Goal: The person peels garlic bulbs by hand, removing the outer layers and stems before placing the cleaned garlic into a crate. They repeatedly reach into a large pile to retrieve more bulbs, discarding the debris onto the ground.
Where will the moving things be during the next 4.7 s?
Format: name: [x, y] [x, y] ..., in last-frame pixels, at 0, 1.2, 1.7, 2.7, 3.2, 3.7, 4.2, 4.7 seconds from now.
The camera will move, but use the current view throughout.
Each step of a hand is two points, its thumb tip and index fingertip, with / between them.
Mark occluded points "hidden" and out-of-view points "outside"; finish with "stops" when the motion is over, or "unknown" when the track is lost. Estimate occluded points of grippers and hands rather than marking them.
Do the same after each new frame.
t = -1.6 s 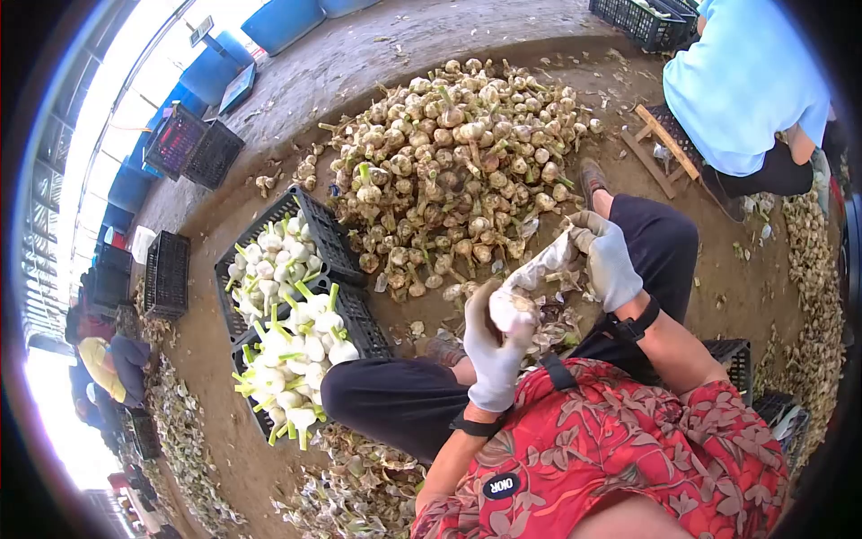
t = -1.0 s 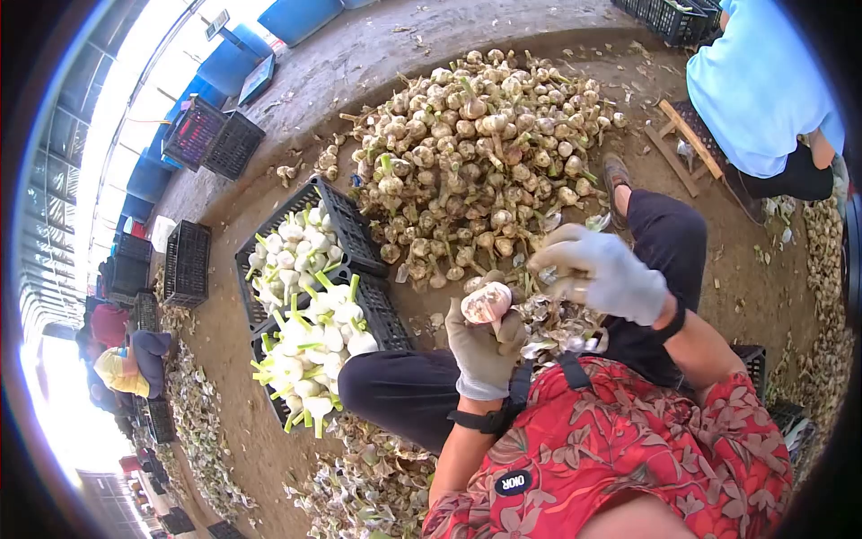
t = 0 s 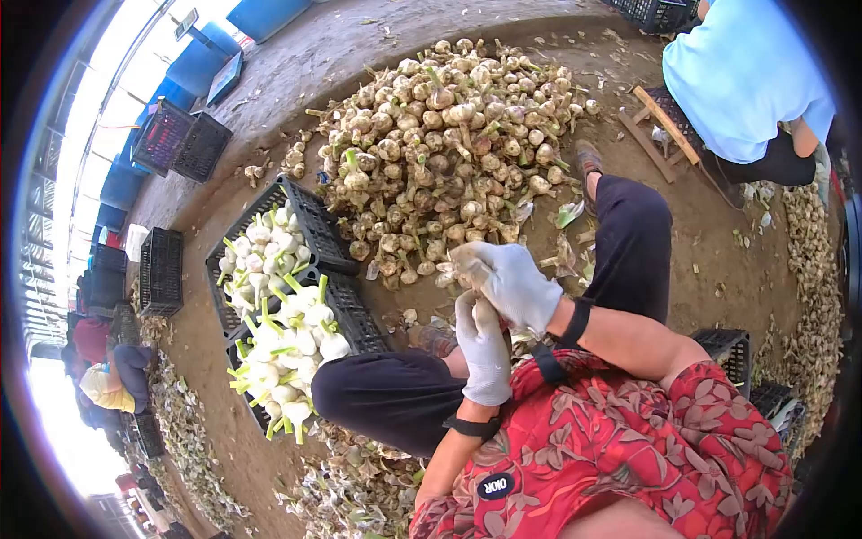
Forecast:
purple-streaked garlic bulb: hidden [430, 303] [292, 248] [302, 258] stops
garlic bulb with thick green stem: hidden hidden hidden [447, 252] [482, 284] [484, 286] [471, 283] [476, 293]
left hand: [483, 296]/[489, 290] [411, 295]/[427, 291] [314, 264]/[328, 257] [420, 249]/[450, 239] [504, 287]/[469, 262] [443, 278]/[490, 278] [487, 286]/[470, 273] [466, 285]/[479, 271]
right hand: [458, 266]/[456, 261] [468, 197]/[465, 185] [456, 149]/[454, 154] [453, 254]/[456, 235] [489, 264]/[484, 267] [504, 280]/[495, 266] [489, 282]/[482, 275] [505, 271]/[507, 254]

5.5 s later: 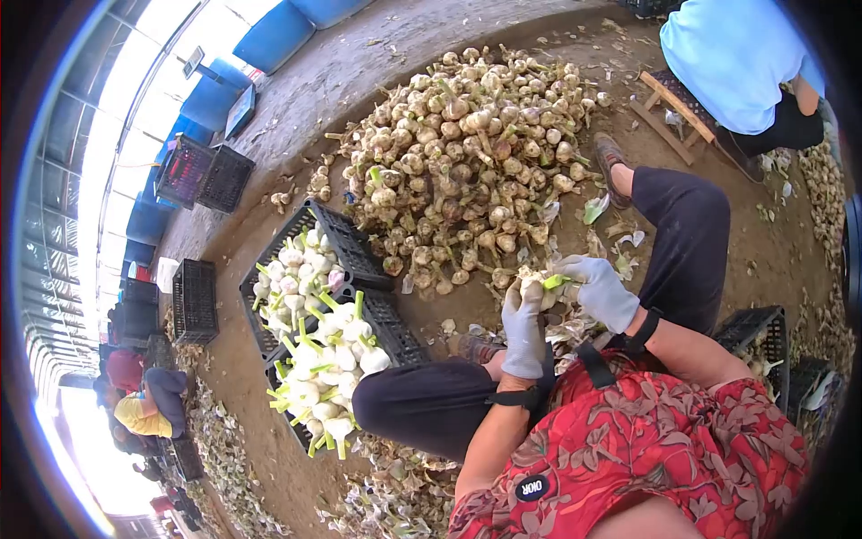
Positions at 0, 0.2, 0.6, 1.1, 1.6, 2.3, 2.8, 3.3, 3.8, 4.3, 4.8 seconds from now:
garlic bulb with thick green stem: [536, 290] [544, 287] [548, 295] [541, 309] [537, 305] [528, 283] [558, 278] [564, 237] [533, 269] [303, 253] hidden
left hand: [535, 282]/[536, 276] [533, 281]/[542, 272] [521, 289]/[538, 273] [522, 288]/[537, 284] [518, 285]/[528, 273] [510, 274]/[519, 263] [532, 278]/[537, 271] [582, 339]/[587, 328] [519, 279]/[516, 275] [562, 319]/[557, 323] [557, 314]/[557, 305]
right hand: [561, 291]/[553, 278] [566, 281]/[559, 273] [592, 247]/[582, 225] [557, 300]/[555, 292] [556, 301]/[550, 288] [554, 297]/[537, 264] [563, 247]/[557, 251] [581, 206]/[570, 214] [539, 244]/[538, 246] [334, 221]/[340, 227] [504, 287]/[499, 276]

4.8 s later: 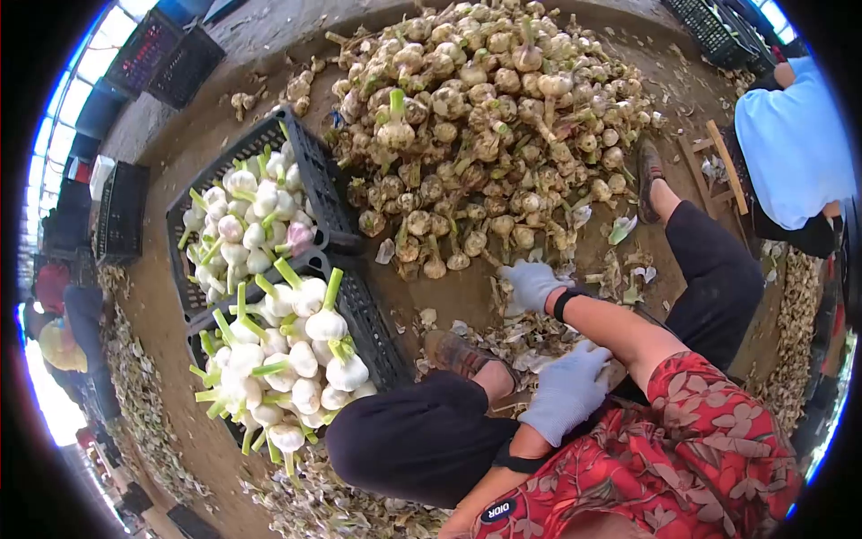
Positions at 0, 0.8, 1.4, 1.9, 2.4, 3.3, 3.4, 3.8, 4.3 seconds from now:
garlic bulb with long green stem: [525, 289] [553, 308] [549, 311] [535, 311] [519, 300] [549, 330] [555, 331] [554, 334] [563, 289]
left hand: [608, 369]/[606, 355] [603, 351]/[607, 324] [611, 360]/[594, 329] [562, 331]/[601, 320] [557, 343]/[566, 315] [603, 355]/[617, 348] [612, 352]/[620, 347] [613, 350]/[614, 354] [588, 340]/[615, 314]
right hand: [513, 292]/[508, 275] [634, 348]/[615, 345] [619, 338]/[606, 342] [617, 344]/[610, 328] [602, 361]/[598, 346] [643, 334]/[644, 308] [651, 369]/[645, 339] [637, 371]/[629, 353] [623, 364]/[630, 354]

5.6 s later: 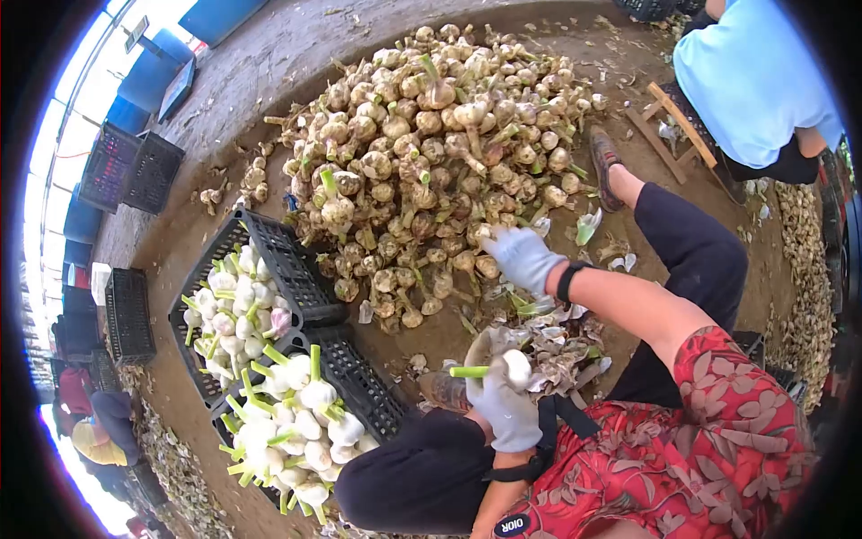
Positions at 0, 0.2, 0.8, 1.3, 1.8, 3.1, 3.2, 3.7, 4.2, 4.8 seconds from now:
garlic bulb with long green stem: [513, 368] [519, 363] [529, 382] [548, 403] [541, 404] [557, 415] [548, 411] [558, 409] [558, 410] [566, 398]
garlic bulb with short pale stem: hidden hidden [530, 344] [553, 374] [543, 373] [555, 371] [547, 374] [560, 376] [553, 365] [557, 360]
left hand: [492, 357]/[488, 338] [495, 341]/[488, 325] [543, 352]/[505, 330] [567, 378]/[531, 349] [557, 379]/[510, 360] [579, 389]/[539, 379] [572, 386]/[532, 378] [575, 378]/[552, 376] [555, 383]/[552, 355] [577, 374]/[534, 339]
right hand: [502, 255]/[491, 246] [489, 243]/[473, 232] [539, 333]/[530, 323] [568, 362]/[544, 351] [569, 375]/[551, 358] [581, 334]/[568, 323] [590, 357]/[569, 347] [581, 366]/[576, 350] [574, 329]/[573, 316] [570, 349]/[567, 332]

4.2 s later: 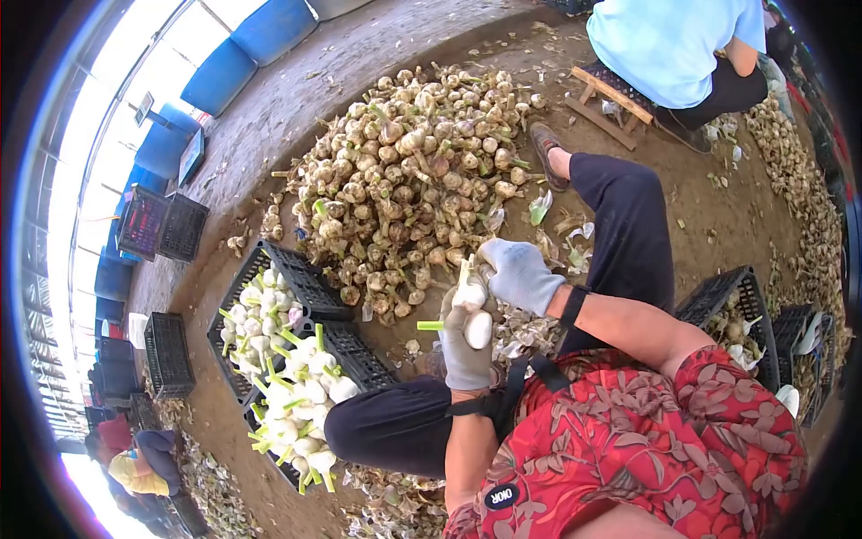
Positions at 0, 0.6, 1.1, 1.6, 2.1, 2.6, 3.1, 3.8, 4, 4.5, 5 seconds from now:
garlic bulb with long green stem: [477, 329] [488, 323] [506, 339] [488, 327] [483, 328] [475, 341] [478, 333] [444, 337] [445, 331] [412, 330] [426, 329]
garlic bulb with short pale stem: [469, 295] [474, 292] [507, 304] [484, 292] [467, 296] [470, 306] [477, 295] [421, 315] [421, 306] [386, 312] [399, 304]
left hand: [462, 301]/[464, 285] [484, 296]/[453, 279] [507, 320]/[498, 288] [486, 304]/[461, 282] [474, 304]/[453, 287] [470, 321]/[451, 301] [469, 312]/[448, 288] [416, 320]/[423, 302] [420, 314]/[425, 295] [408, 317]/[407, 303] [399, 312]/[405, 293]
right hand: [485, 267]/[483, 258] [484, 283]/[483, 272] [502, 245]/[498, 235] [493, 297]/[479, 280] [487, 298]/[473, 280] [465, 271]/[462, 276] [466, 270]/[465, 273] [424, 291]/[401, 268] [424, 289]/[418, 282] [428, 305]/[408, 292] [404, 266]/[406, 260]

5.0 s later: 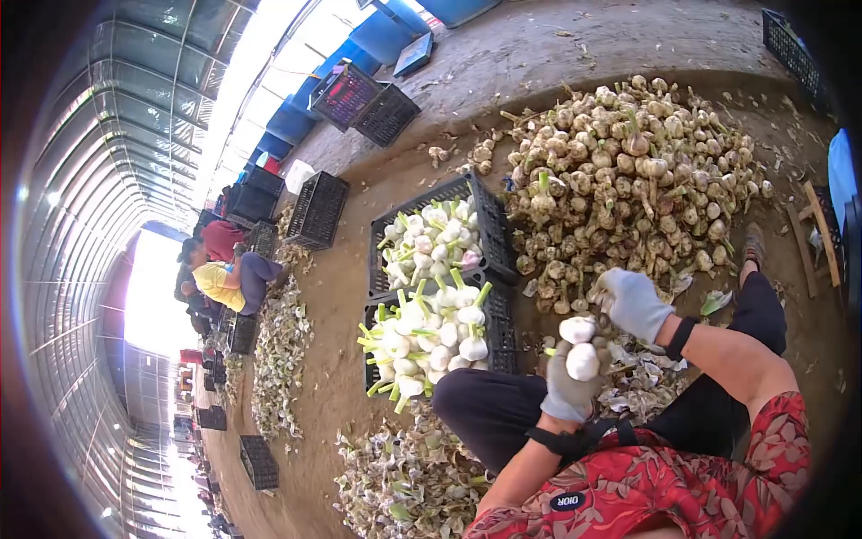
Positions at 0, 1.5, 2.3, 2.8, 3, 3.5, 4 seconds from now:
garlic bulb with long pale stem: hidden [617, 294] [623, 368] [622, 374] [619, 370] [620, 358] [614, 354]
left hand: [572, 334]/[587, 323] [618, 302]/[604, 285] [633, 376]/[620, 343] [616, 375]/[615, 336] [627, 371]/[609, 342] [621, 365]/[613, 339] [620, 360]/[606, 339]
right hand: [600, 298]/[603, 293] [631, 287]/[643, 276] [645, 364]/[645, 345] [634, 368]/[630, 356] [634, 360]/[630, 353] [634, 361]/[634, 348] [633, 349]/[636, 347]

